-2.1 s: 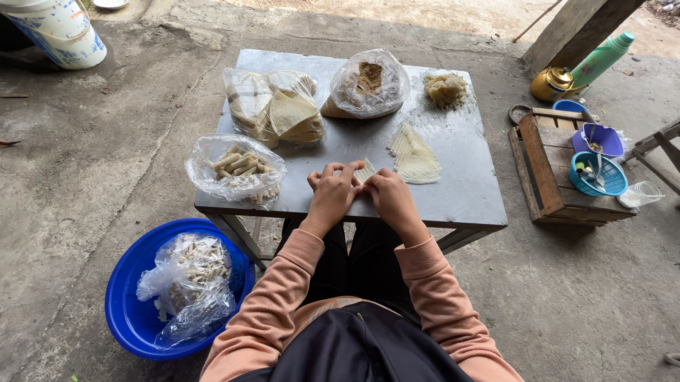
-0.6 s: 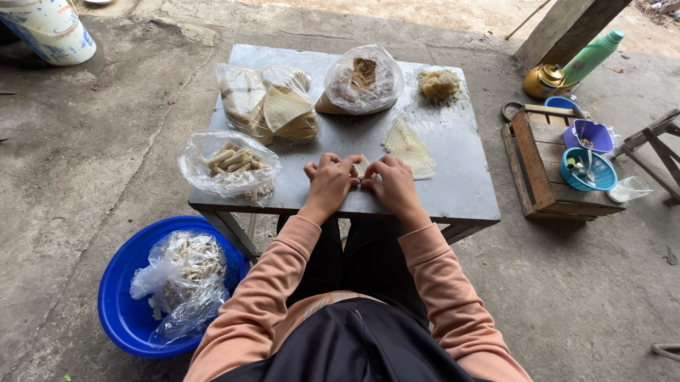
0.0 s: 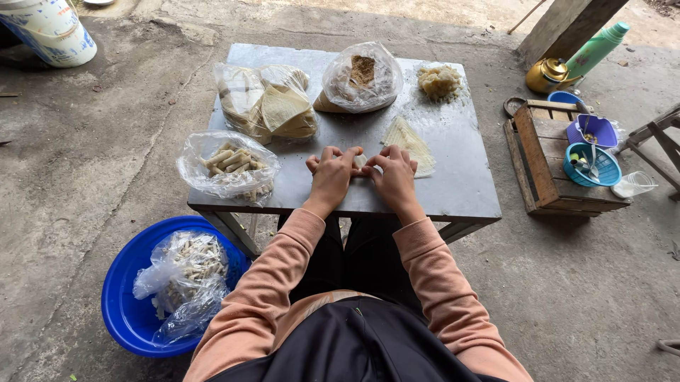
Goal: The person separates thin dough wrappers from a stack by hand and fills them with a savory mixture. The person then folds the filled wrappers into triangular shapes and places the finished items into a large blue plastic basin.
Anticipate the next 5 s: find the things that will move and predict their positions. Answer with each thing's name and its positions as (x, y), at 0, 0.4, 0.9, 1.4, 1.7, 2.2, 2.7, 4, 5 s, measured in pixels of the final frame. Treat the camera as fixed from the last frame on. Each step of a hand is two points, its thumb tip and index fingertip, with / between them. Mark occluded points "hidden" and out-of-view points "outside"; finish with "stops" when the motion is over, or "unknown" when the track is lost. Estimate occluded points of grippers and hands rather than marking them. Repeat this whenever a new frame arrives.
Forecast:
thin triangular dough wrapper: hidden hidden hidden hidden (403, 155) (418, 147) (354, 166) (360, 167) (360, 167)
left hand: (357, 169)/(359, 150) (357, 159)/(350, 140) (356, 169)/(356, 155) (358, 156)/(343, 135) (361, 176)/(355, 154) (225, 163)/(205, 147) (329, 174)/(316, 154) (342, 166)/(335, 150) (342, 167)/(333, 150)
right hand: (364, 170)/(368, 165) (364, 160)/(369, 159) (364, 170)/(367, 168) (366, 149)/(379, 154) (390, 170)/(402, 165) (432, 134)/(432, 137) (350, 168)/(358, 155) (383, 63)/(377, 69) (414, 72)/(403, 74)

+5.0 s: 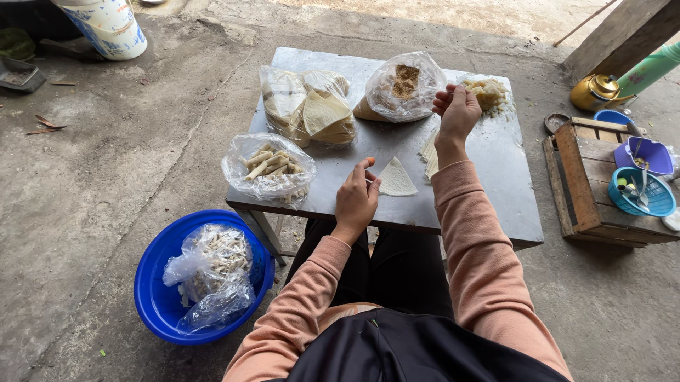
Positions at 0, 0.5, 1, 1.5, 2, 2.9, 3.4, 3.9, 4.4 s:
left hand: (379, 180)/(371, 162) (380, 185)/(371, 161) (378, 186)/(370, 160) (381, 184)/(371, 161) (376, 185)/(376, 162) (388, 188)/(383, 163) stops
right hand: (462, 85)/(449, 87) (480, 136)/(465, 138) (440, 172)/(428, 173) (450, 182)/(439, 181) (465, 84)/(453, 83) (408, 187)/(413, 187) (404, 183)/(402, 177) (398, 188)/(395, 183) (394, 196)/(393, 187)

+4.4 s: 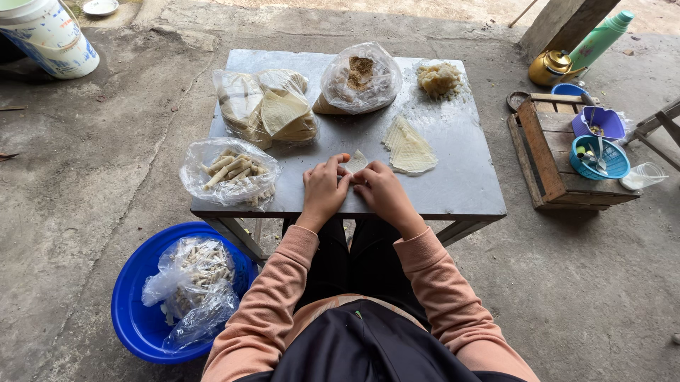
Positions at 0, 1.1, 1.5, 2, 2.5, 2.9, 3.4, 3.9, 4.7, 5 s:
thin triangular dough wrapper: (356, 167) (354, 169) (356, 174) (357, 163) (358, 162) (358, 162) (358, 170) (357, 166) (281, 150) hidden
left hand: (349, 176)/(347, 158) (352, 176)/(347, 152) (354, 175)/(358, 160) (354, 167)/(352, 150) (357, 164)/(348, 149) (354, 163)/(354, 150) (354, 166)/(357, 155) (353, 155)/(339, 132) (285, 157)/(273, 142) (263, 184)/(234, 153)
right hand: (357, 187)/(355, 178) (357, 180)/(364, 172) (358, 181)/(361, 179) (360, 170)/(367, 166) (362, 164)/(368, 161) (363, 165)/(365, 161) (365, 168)/(364, 165) (358, 154)/(371, 145) (404, 168)/(410, 161) (419, 149)/(420, 150)

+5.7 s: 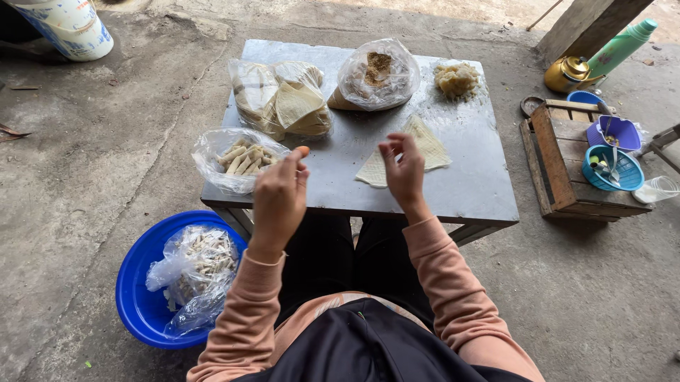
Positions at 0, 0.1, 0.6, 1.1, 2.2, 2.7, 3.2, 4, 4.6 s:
left hand: (308, 172)/(305, 152) (340, 177)/(330, 156) (361, 173)/(353, 152) (359, 177)/(346, 151) (355, 177)/(348, 155) (354, 175)/(347, 155) (363, 179)/(358, 158) (371, 184)/(363, 159) (371, 182)/(362, 158)
right hand: (379, 144)/(387, 139) (395, 115)/(411, 105) (387, 73)/(384, 73) (416, 74)/(406, 74) (407, 172)/(398, 173) (431, 168)/(421, 168) (407, 76)/(418, 62) (393, 185)/(397, 185) (389, 180)/(391, 176)

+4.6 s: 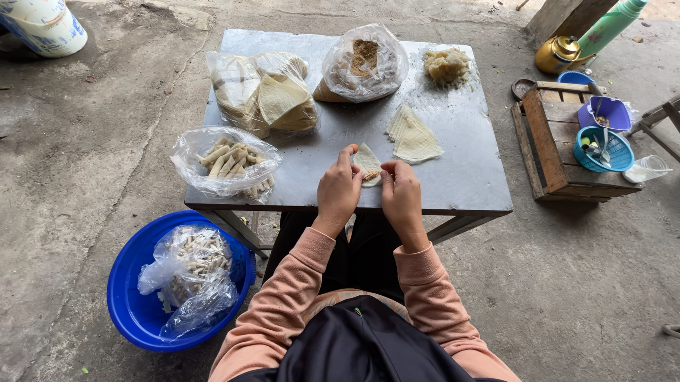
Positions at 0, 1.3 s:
right hand: (383, 170)/(385, 166) (369, 171)/(368, 169)

